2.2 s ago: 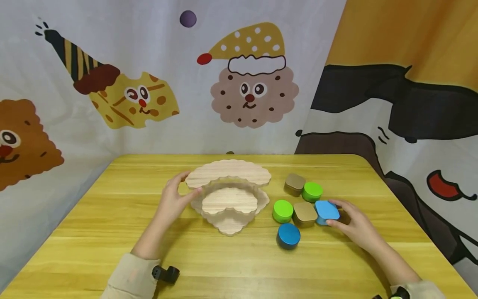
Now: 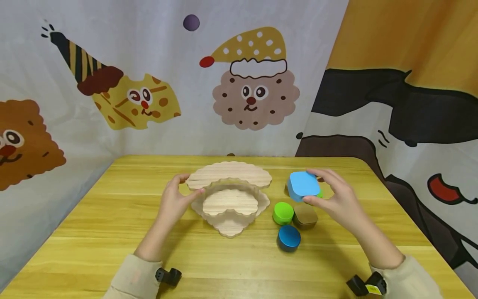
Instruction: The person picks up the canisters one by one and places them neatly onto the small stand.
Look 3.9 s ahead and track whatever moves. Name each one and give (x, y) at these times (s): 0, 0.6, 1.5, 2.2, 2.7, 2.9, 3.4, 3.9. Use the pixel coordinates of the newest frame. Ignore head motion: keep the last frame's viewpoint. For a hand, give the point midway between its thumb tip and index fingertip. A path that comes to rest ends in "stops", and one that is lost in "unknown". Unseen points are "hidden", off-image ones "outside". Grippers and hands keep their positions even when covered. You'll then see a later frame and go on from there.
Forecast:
light blue square canister: (303, 186) (267, 171) (223, 164) (204, 167) (198, 173) stops
right hand: (307, 186) (271, 170) (224, 162) (204, 163) (199, 168) (197, 169) (197, 170) (209, 164)

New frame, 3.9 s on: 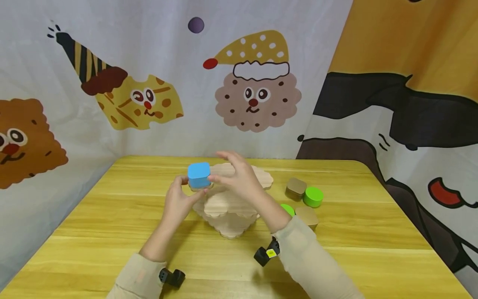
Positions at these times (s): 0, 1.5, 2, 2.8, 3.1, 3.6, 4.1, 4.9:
dark blue round canister: (289, 239) (289, 239) (289, 239) (289, 239) (290, 239) (289, 239) (286, 229) (270, 204)
right hand: (212, 165) (281, 213) (289, 231) (286, 238) (286, 239) (286, 238) (284, 228) (267, 202)

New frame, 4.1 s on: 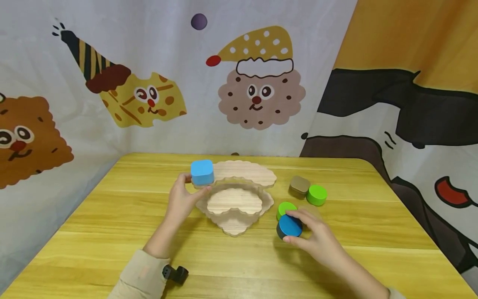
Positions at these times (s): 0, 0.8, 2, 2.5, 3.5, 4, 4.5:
dark blue round canister: (289, 228) (273, 202) (239, 165) (231, 163) (225, 165) stops
right hand: (287, 227) (270, 201) (234, 162) (226, 159) (220, 161) (222, 159) (241, 162)

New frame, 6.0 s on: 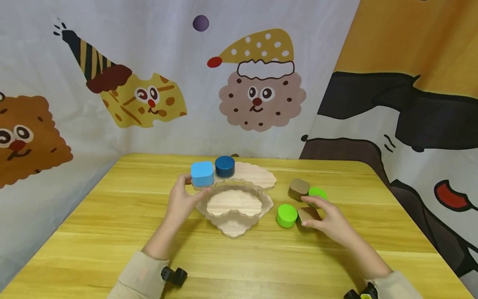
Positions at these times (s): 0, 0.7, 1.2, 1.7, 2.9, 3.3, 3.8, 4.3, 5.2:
gold square canister: (308, 218) (309, 219) (309, 219) (311, 214) (283, 177) (271, 169) (256, 163) (248, 164) (247, 167)
right hand: (303, 211) (309, 217) (309, 217) (311, 213) (282, 177) (270, 168) (254, 160) (246, 160) (252, 160)

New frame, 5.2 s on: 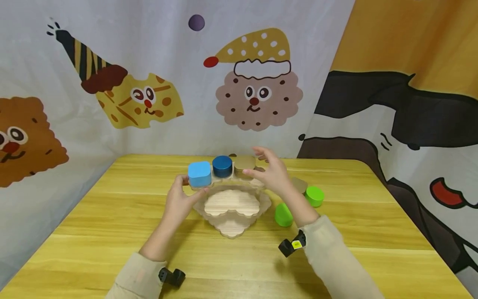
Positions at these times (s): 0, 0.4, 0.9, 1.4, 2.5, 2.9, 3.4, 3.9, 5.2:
green round canister: (284, 215) (284, 215) (284, 215) (284, 215) (285, 215) (285, 213) (284, 202) (279, 186) (266, 172)
right hand: (249, 160) (265, 169) (279, 187) (285, 202) (287, 213) (287, 211) (285, 201) (279, 184) (266, 169)

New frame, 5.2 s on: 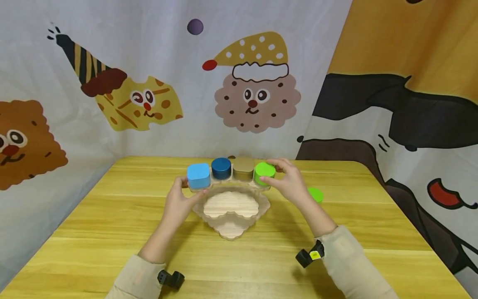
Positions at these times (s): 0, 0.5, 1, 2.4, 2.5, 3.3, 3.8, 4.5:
green round canister: (316, 195) (316, 195) (316, 195) (313, 197) (313, 197) (313, 196) (309, 190) (286, 194)
right hand: (264, 170) (271, 170) (294, 178) (317, 194) (316, 194) (316, 192) (312, 188) (288, 193)

